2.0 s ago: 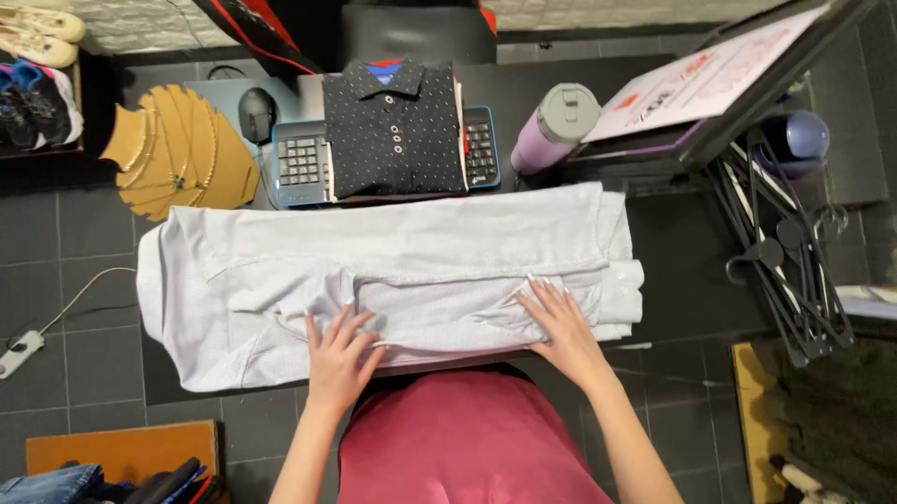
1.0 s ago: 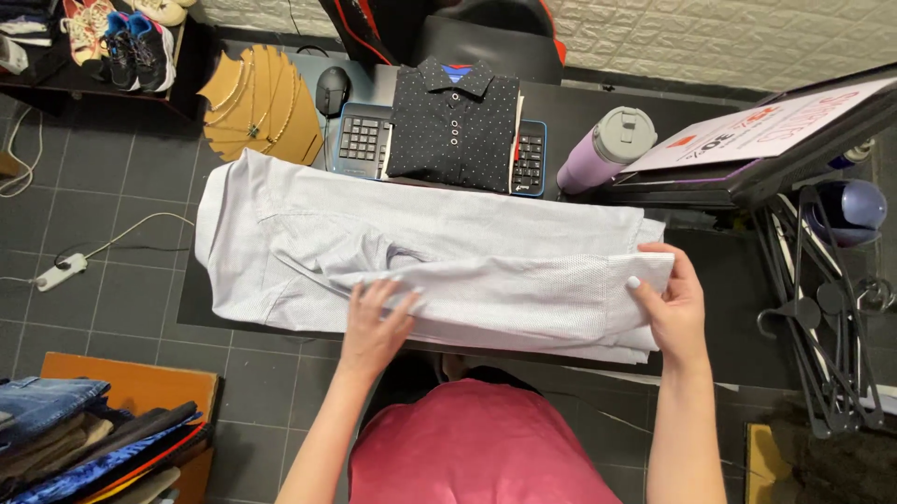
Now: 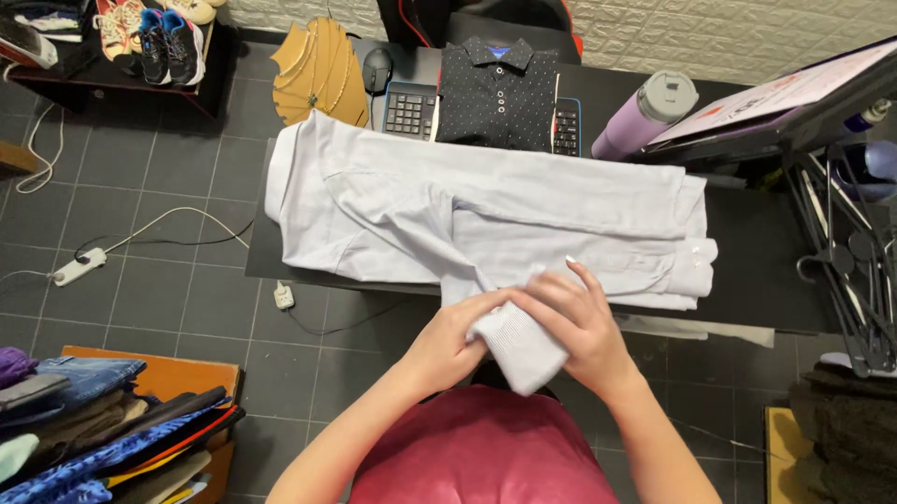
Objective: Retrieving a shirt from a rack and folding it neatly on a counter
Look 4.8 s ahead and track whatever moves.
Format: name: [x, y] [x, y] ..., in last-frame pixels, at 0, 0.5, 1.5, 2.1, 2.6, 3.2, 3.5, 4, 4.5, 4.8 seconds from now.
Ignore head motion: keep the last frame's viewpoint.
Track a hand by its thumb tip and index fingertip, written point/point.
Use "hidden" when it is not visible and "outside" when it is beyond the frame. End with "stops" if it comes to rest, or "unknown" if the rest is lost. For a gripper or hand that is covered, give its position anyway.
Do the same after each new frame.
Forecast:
pale lavender dress shirt: [484, 224] [459, 245] [481, 229] [493, 216] [499, 211] [496, 208] [496, 209] [501, 208] [499, 213] [494, 212]
left hand: [483, 338]/[516, 292] [383, 334]/[414, 321] [416, 282]/[421, 276] [391, 227]/[389, 218] [412, 168]/[410, 163] [392, 142]/[384, 152] [390, 144]/[386, 146] [462, 182]/[461, 143] [426, 177]/[396, 145] [397, 163]/[363, 132]
right hand: [526, 330]/[517, 299] [585, 472]/[569, 427] [678, 334]/[678, 331] [707, 252]/[707, 243] [720, 217]/[712, 211] [719, 196]/[710, 193] [716, 193]/[715, 193] [619, 208]/[639, 180] [616, 225]/[637, 195] [625, 232]/[645, 203]

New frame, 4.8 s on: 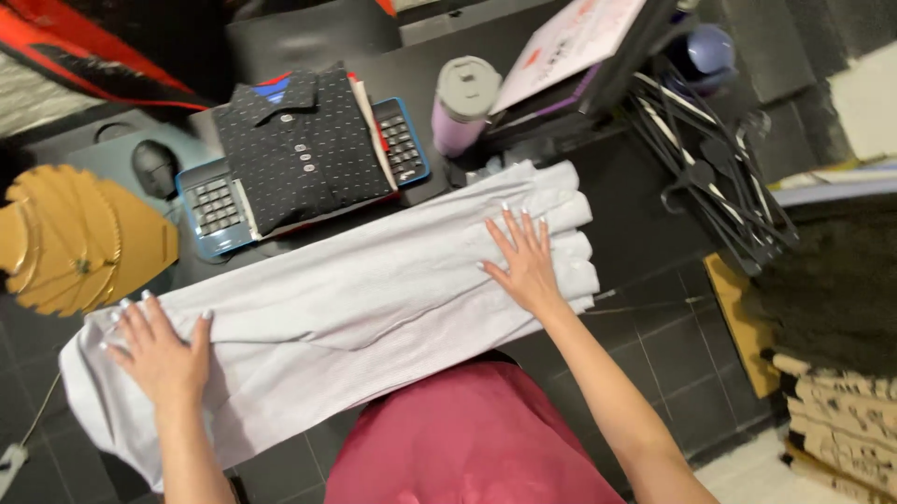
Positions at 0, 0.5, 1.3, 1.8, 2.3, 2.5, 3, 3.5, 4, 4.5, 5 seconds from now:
pale lavender dress shirt: [339, 311] [334, 317] [325, 322] [278, 341] [277, 341] [273, 349] [267, 349] [270, 353] [279, 355] [205, 379] [311, 321]
left hand: [204, 314]/[145, 296] [319, 331]/[300, 289] [422, 339]/[419, 286] [354, 267]/[384, 261] [330, 279]/[336, 266] [325, 295]/[318, 278] [319, 331]/[305, 296] [210, 447]/[148, 469] [179, 458]/[145, 469] [124, 475]/[104, 468] [368, 396]/[362, 387]
right hand: [484, 261]/[491, 218] [552, 242]/[586, 239] [542, 236]/[561, 225] [408, 297]/[406, 274] [368, 339]/[353, 297] [340, 344]/[350, 308] [355, 318]/[352, 274] [230, 330]/[195, 319] [113, 305]/[65, 320] [59, 312]/[21, 322] [296, 228]/[291, 228]

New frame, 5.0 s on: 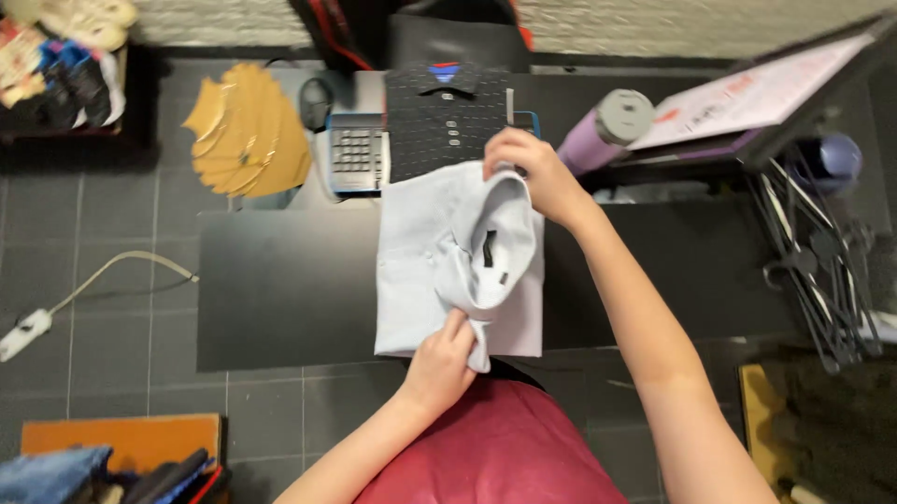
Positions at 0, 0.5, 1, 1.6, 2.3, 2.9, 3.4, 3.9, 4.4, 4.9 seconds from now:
pale lavender dress shirt: [457, 263] [482, 272] [478, 264] [482, 292] [484, 301] [463, 191] [452, 109] [451, 105] [450, 106] [453, 95]
left hand: [470, 352]/[470, 340] [508, 331]/[515, 316] [462, 292]/[442, 251] [463, 329]/[456, 279] [434, 295]/[422, 288] [400, 175]/[398, 171] [394, 104]/[381, 107] [409, 110]/[387, 91] [453, 159]/[449, 111] [423, 143]/[421, 114]
right hand: [486, 178]/[485, 175] [569, 218]/[558, 211] [530, 298]/[511, 280] [513, 319]/[528, 282] [548, 311]/[550, 304] [546, 183]/[543, 171] [518, 110]/[515, 104] [507, 138]/[517, 125] [454, 159]/[456, 111] [482, 141]/[485, 114]

